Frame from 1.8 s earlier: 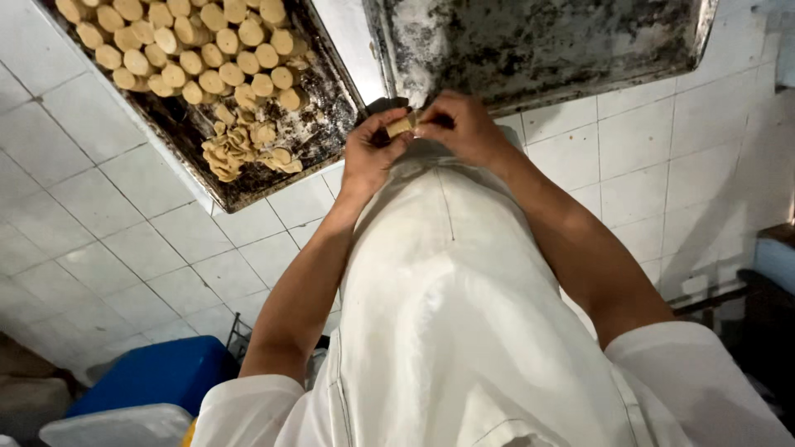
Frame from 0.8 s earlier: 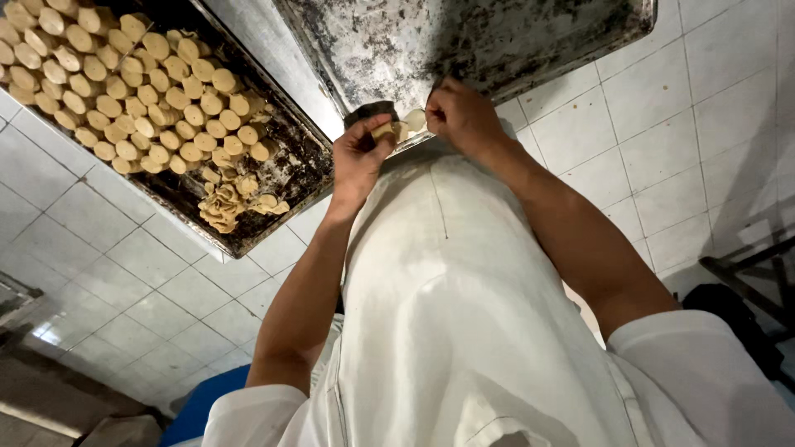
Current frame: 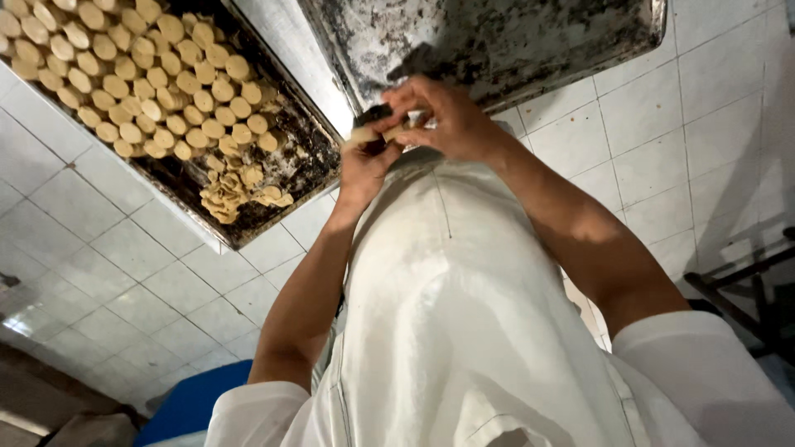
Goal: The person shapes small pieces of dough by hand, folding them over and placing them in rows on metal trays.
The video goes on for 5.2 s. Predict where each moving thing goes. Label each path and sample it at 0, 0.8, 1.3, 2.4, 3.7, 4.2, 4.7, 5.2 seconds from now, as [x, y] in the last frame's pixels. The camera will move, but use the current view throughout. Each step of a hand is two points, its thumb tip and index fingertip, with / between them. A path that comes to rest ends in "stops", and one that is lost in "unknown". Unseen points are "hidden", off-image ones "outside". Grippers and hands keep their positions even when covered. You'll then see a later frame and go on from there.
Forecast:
stack of dough slices: [393, 132] [403, 131] [402, 125] [404, 114] [411, 98] [425, 96] [437, 93] [458, 81]
left hand: [400, 147]/[398, 125] [408, 140]/[406, 119] [408, 134]/[406, 115] [408, 121]/[405, 101] [412, 108]/[407, 80] [424, 109]/[416, 107] [433, 104]/[430, 104] [450, 93]/[453, 86]
right hand: [408, 134]/[414, 114] [418, 132]/[424, 125] [418, 128]/[425, 120] [417, 111]/[423, 109] [450, 96]/[465, 85] [438, 104]/[447, 98] [453, 97]/[465, 90] [478, 76]/[492, 71]

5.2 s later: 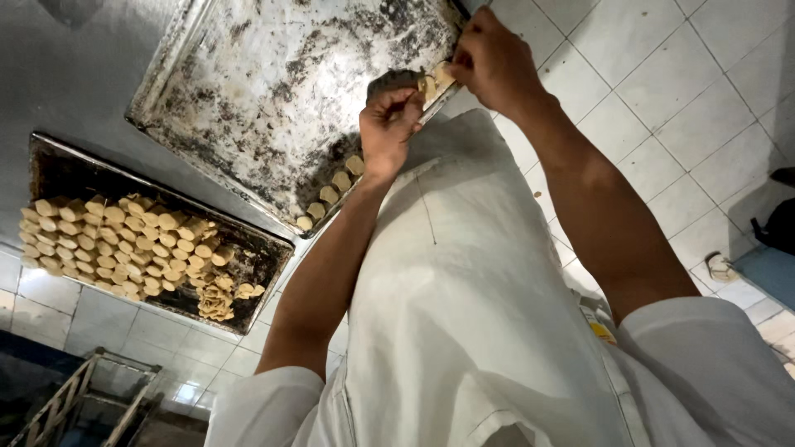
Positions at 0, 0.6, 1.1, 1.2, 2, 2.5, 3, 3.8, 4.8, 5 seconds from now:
stack of dough slices: hidden hidden [284, 186] [287, 186] [360, 165] [371, 160] [382, 150] [383, 141] [396, 129] [387, 127]
left hand: [419, 99]/[421, 91] [384, 112]/[410, 118] [309, 182]/[286, 187] [317, 184]/[298, 188] [372, 165]/[358, 151] [381, 162]/[371, 149] [397, 163]/[379, 137] [394, 151]/[382, 131] [400, 141]/[389, 115] [394, 141]/[378, 124]
right hand: [443, 75]/[455, 66] [411, 143]/[400, 122] [387, 152]/[380, 135] [388, 139]/[383, 124] [377, 159]/[382, 153] [397, 149]/[401, 137] [424, 125]/[430, 115] [406, 132]/[416, 120] [418, 114]/[431, 104] [399, 134]/[405, 125]

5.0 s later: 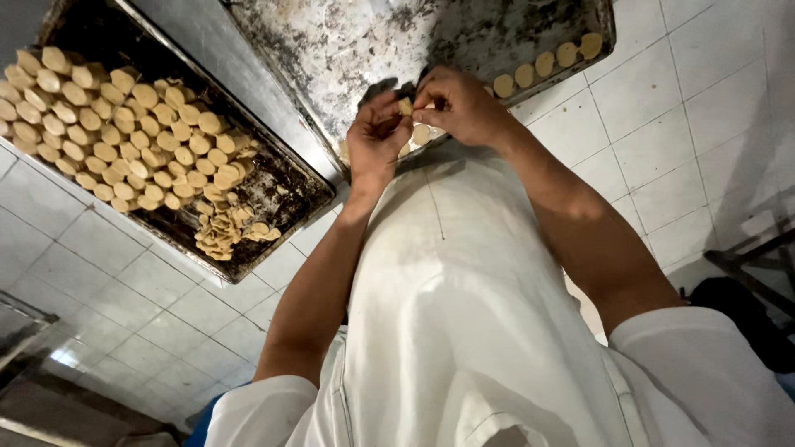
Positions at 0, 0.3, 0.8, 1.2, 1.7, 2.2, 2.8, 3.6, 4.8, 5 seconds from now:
stack of dough slices: [405, 107] [407, 107] [408, 109] [417, 106] [428, 100] [449, 88] [461, 79] hidden hidden hidden
left hand: [408, 123]/[395, 102] [402, 119]/[396, 117] [407, 120]/[403, 117] [415, 121]/[414, 114] [429, 110]/[428, 106] [444, 97]/[448, 89] [446, 87]/[450, 79] [472, 107]/[491, 86] [250, 176]/[232, 165] [269, 161]/[239, 152]
right hand: [417, 117]/[425, 109] [424, 107]/[427, 103] [433, 103]/[446, 98] [427, 112]/[432, 109] [448, 97]/[458, 92] [470, 82]/[482, 75] [484, 72]/[494, 64] [538, 60]/[547, 53] [341, 132]/[332, 120] [283, 147]/[274, 134]

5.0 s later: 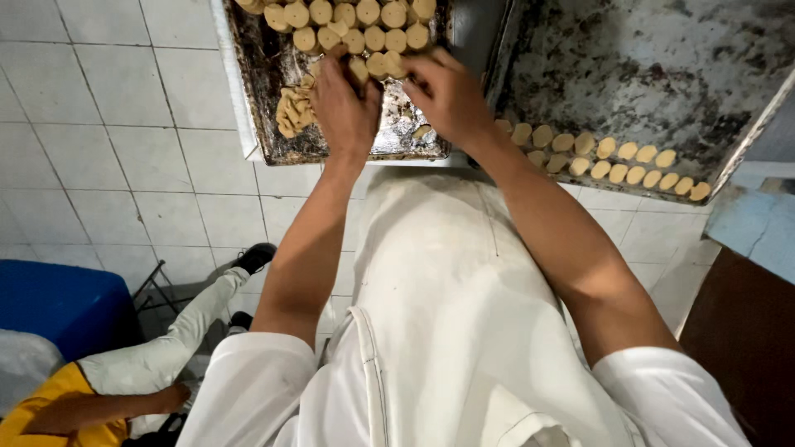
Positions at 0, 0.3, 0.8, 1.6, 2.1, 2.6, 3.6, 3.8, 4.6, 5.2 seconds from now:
stack of dough slices: [355, 71] [348, 73] [460, 104] [485, 104] [485, 100] [489, 97] [499, 103] [500, 104] [523, 103] [525, 104]
round dough slice: hidden hidden [527, 100] hidden hidden hidden [546, 127] stops
left hand: [366, 83]/[343, 52] [359, 72]/[346, 53] [466, 117]/[464, 89] [488, 115]/[493, 94] [489, 109]/[494, 91] [492, 107]/[498, 87] [501, 113]/[506, 92] [501, 113]/[506, 96] [523, 112]/[531, 93] [527, 114]/[533, 96]
right hand: [407, 84]/[406, 66] [404, 60]/[411, 54] [506, 100]/[513, 97] [506, 114]/[513, 112] [506, 109]/[512, 109] [512, 105]/[518, 104] [520, 110]/[528, 108] [528, 108]/[536, 108] [565, 112]/[570, 111] [542, 108]/[553, 108]

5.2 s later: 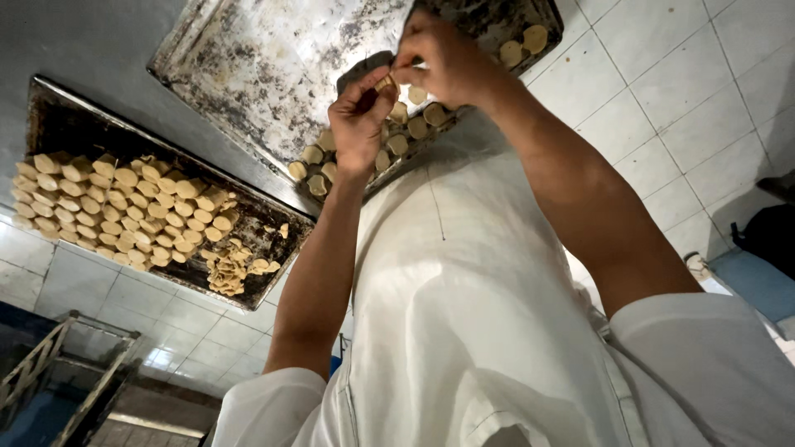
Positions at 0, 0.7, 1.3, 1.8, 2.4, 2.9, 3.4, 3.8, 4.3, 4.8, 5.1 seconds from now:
stack of dough slices: [385, 83] [399, 72] [404, 68] [386, 81] [400, 70] [407, 43] [408, 27] [412, 41] [451, 23] [463, 23] [458, 54]
left hand: [392, 91]/[386, 70] [389, 75]/[391, 58] [395, 69]/[401, 66] [374, 73]/[383, 71] [394, 65]/[399, 59] [412, 47]/[404, 21] [408, 45]/[405, 37] [411, 54]/[407, 53] [450, 38]/[445, 40] [463, 39]/[463, 34] [457, 60]/[458, 58]
right hand: [403, 70]/[414, 60] [411, 58]/[420, 53] [411, 62]/[418, 56] [432, 33]/[438, 27] [437, 42]/[443, 23] [444, 37]/[445, 16] [432, 26]/[431, 26] [440, 33]/[447, 31] [478, 19]/[488, 11] [489, 22]/[500, 18] [479, 43]/[488, 40]

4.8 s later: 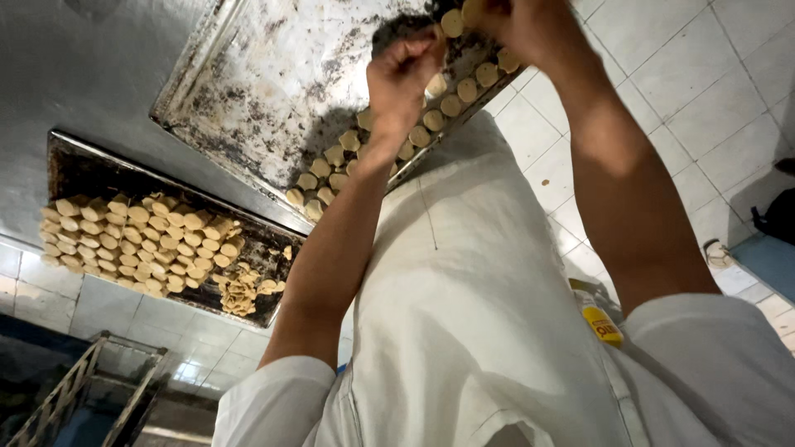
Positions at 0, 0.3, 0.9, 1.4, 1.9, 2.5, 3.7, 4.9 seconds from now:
stack of dough slices: [436, 37] [433, 69] hidden hidden hidden hidden hidden hidden
stack of dough slices: hidden hidden hidden hidden hidden [279, 153] [345, 129] [345, 117]
left hand: [438, 53]/[437, 48] [433, 75]/[434, 73] [453, 65]/[452, 52] [323, 106]/[341, 90] [262, 188]/[227, 184] [287, 155]/[266, 142] [355, 133]/[344, 114] [357, 122]/[347, 102]
right hand: [461, 34]/[472, 29] [454, 56]/[463, 51] [477, 24]/[496, 20] [325, 156]/[295, 149] [301, 161]/[289, 145] [311, 126]/[312, 114] [362, 108]/[373, 92] [362, 111]/[369, 95]

